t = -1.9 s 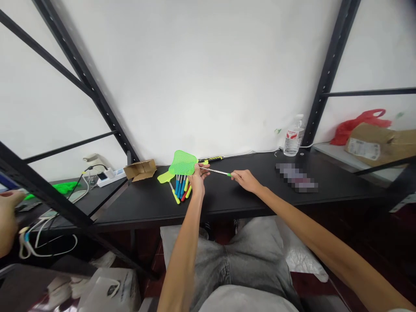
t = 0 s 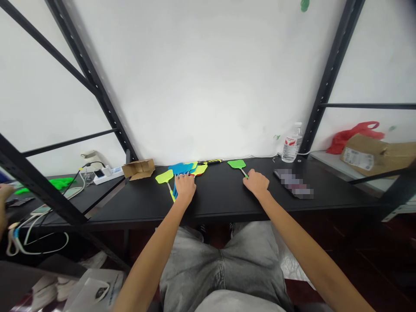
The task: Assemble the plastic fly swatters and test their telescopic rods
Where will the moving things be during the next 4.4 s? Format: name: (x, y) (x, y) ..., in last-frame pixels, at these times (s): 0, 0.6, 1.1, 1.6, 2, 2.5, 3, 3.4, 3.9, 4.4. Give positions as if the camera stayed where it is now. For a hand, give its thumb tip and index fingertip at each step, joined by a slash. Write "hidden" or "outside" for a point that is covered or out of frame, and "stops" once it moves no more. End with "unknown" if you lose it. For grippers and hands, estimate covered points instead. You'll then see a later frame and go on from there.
yellow telescopic fly swatter: (196, 173) (193, 172) (224, 168) (225, 169) (226, 169) (225, 167) (227, 169) stops
left hand: (191, 182)/(192, 183) (185, 181)/(184, 184) (215, 180)/(215, 178) (214, 179)/(214, 182) (208, 178)/(208, 177) (203, 180)/(203, 178) (209, 180)/(209, 178) (207, 180)/(207, 178) (211, 181)/(210, 177) (213, 180)/(212, 177)
right hand: (247, 178)/(250, 176) (250, 173)/(249, 171) (221, 170)/(218, 172) (221, 168)/(220, 171) (232, 163)/(231, 166) (230, 164)/(227, 166) (218, 171)/(216, 174) (222, 168)/(220, 173) (219, 171)/(216, 175) (223, 167)/(221, 174)

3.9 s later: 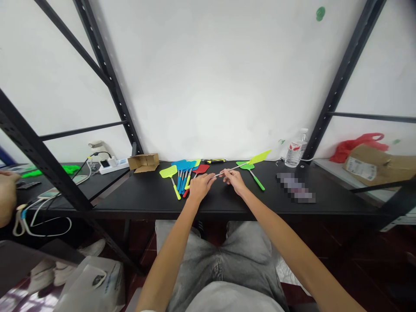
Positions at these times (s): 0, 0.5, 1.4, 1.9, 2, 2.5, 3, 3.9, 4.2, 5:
left hand: (216, 178)/(214, 175) (217, 178)/(216, 175) (207, 175)/(208, 175) (217, 180)/(216, 175) (216, 179)/(215, 176) (213, 175)/(213, 176) (201, 172)/(203, 174) (208, 175)/(207, 173) (200, 172)/(203, 173) (199, 172)/(202, 172)
right hand: (224, 169)/(220, 174) (228, 166)/(225, 172) (233, 164)/(230, 169) (220, 174)/(217, 177) (220, 173)/(218, 177) (223, 170)/(221, 174) (236, 163)/(233, 169) (236, 164)/(232, 169) (237, 163)/(233, 168) (241, 162)/(236, 167)

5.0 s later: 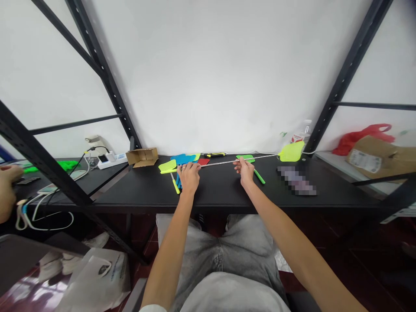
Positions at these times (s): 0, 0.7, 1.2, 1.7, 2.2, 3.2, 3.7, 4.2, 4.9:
yellow telescopic fly swatter: (234, 161) (239, 161) (235, 160) (232, 158) (221, 162) (228, 163) (237, 162) (239, 160) (235, 160)
yellow telescopic fly swatter: (172, 175) (172, 175) (172, 175) (172, 175) (165, 167) (163, 172) stops
left hand: (199, 167)/(201, 167) (187, 171)/(189, 167) (180, 175)/(182, 164) (168, 171)/(168, 163) (155, 170)/(155, 166) (182, 175)/(182, 172) (203, 175)/(203, 171) (218, 176)/(217, 172) (218, 176)/(218, 175)
right hand: (241, 155)/(236, 160) (255, 155)/(249, 156) (248, 155)/(244, 157) (239, 156)/(236, 157) (252, 155)/(247, 156) (253, 155)/(247, 159) (250, 154)/(245, 159) (242, 154)/(238, 161) (232, 159)/(228, 164)

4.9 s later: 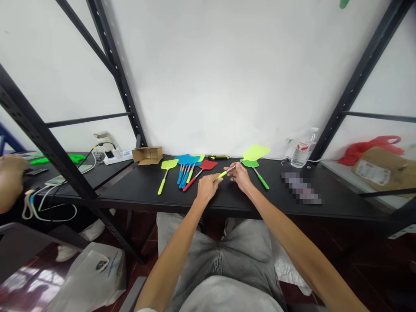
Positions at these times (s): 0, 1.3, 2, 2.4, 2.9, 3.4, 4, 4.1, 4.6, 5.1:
yellow telescopic fly swatter: (239, 163) (241, 166) (229, 160) (234, 156) (239, 164) (244, 165) (250, 169) stops
red telescopic fly swatter: (200, 172) (200, 172) (200, 172) (200, 172) (200, 172) (200, 172) (211, 171) (215, 169) (223, 170) (223, 170)
left hand: (221, 178)/(222, 177) (223, 178)/(222, 182) (223, 177)/(219, 179) (225, 183)/(223, 183) (223, 184)/(223, 179) (216, 180)/(216, 177) (205, 176)/(210, 171) (209, 175)/(214, 169) (221, 175)/(220, 171) (222, 174)/(221, 172)
right hand: (237, 162)/(232, 167) (244, 159)/(238, 162) (222, 172)/(222, 177) (236, 168)/(234, 171) (243, 172)/(243, 171) (244, 171)/(247, 170) (231, 173)/(227, 173) (226, 174)/(224, 173) (224, 169)/(223, 170) (224, 169)/(225, 171)

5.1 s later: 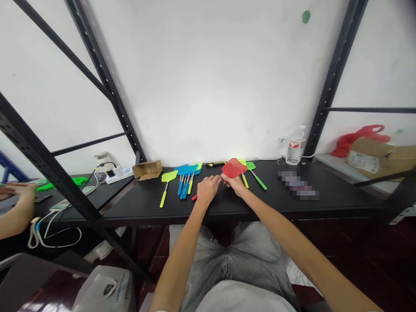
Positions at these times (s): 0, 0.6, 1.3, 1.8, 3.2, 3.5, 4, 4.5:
red telescopic fly swatter: (221, 176) (223, 174) (225, 172) (226, 174) (233, 171) stops
left hand: (220, 180)/(219, 178) (218, 179)/(217, 178) (216, 179)/(216, 175) (219, 180)/(218, 179) (219, 181)/(219, 179) (218, 180)/(218, 178) (215, 179)/(215, 178) (211, 179)/(211, 178)
right hand: (222, 174)/(223, 177) (226, 170)/(226, 172) (230, 167)/(228, 171) (225, 171)/(224, 175) (222, 174)/(220, 178) (225, 171)/(223, 176) (237, 163)/(233, 169) (237, 164)/(233, 168)

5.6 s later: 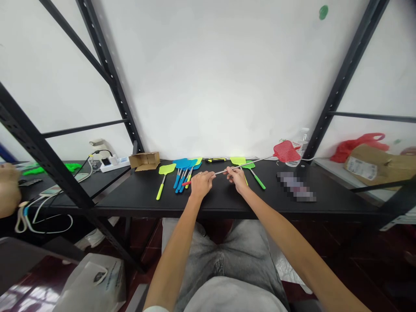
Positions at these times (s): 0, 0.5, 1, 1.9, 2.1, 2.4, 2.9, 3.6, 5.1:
red telescopic fly swatter: (240, 166) (240, 167) (240, 167) (241, 165) (242, 165) (242, 165) (251, 163) (249, 162) (239, 163)
left hand: (214, 175)/(214, 175) (217, 177)/(216, 173) (215, 174)/(214, 174) (208, 171)/(209, 171) (207, 171)/(209, 171) (206, 172)/(208, 171) (208, 174)/(208, 172) (212, 177)/(212, 173) (212, 178)/(212, 177)
right hand: (227, 166)/(225, 171) (226, 168)/(224, 171) (225, 169)/(222, 172) (233, 163)/(231, 169) (235, 162)/(233, 169) (236, 162)/(234, 168) (251, 159)/(245, 165) (244, 160)/(238, 166) (235, 163)/(231, 167)

